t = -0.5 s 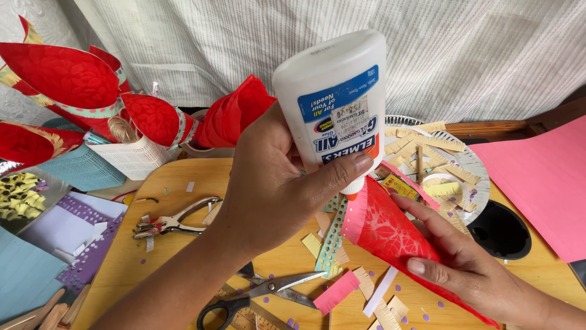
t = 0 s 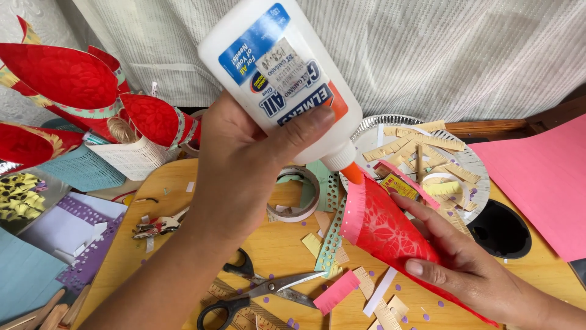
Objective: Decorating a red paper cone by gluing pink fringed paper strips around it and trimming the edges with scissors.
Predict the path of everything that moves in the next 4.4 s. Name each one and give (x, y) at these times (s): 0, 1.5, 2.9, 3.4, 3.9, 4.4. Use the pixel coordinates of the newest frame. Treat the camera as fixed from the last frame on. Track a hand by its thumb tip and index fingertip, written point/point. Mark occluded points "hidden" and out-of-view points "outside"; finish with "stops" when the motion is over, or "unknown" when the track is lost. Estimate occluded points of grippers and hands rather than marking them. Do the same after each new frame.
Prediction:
white Elmer's glue bottle: (281, 81) (275, 74) (332, 101) (257, 69) (301, 79) (313, 93)
left hand: (329, 118)/(322, 99) (328, 120)/(316, 94) (365, 155)/(352, 130) (306, 103)/(301, 80) (345, 137)/(333, 108) (352, 142)/(350, 122)
right hand: (409, 261)/(395, 195) (407, 271)/(396, 196) (404, 273)/(397, 194) (403, 273)/(397, 195) (404, 279)/(401, 198) (402, 282)/(399, 201)

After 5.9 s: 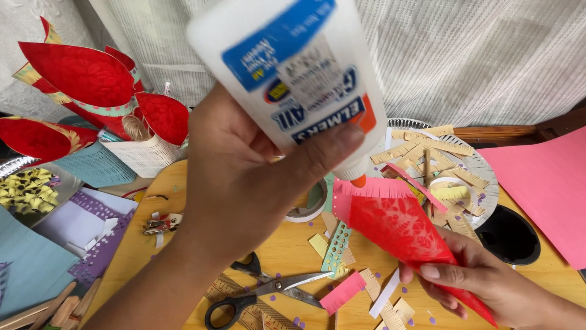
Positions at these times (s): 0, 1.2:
white Elmer's glue bottle: (295, 78) (331, 95)
left hand: (352, 137)/(333, 99) (367, 144)/(362, 118)

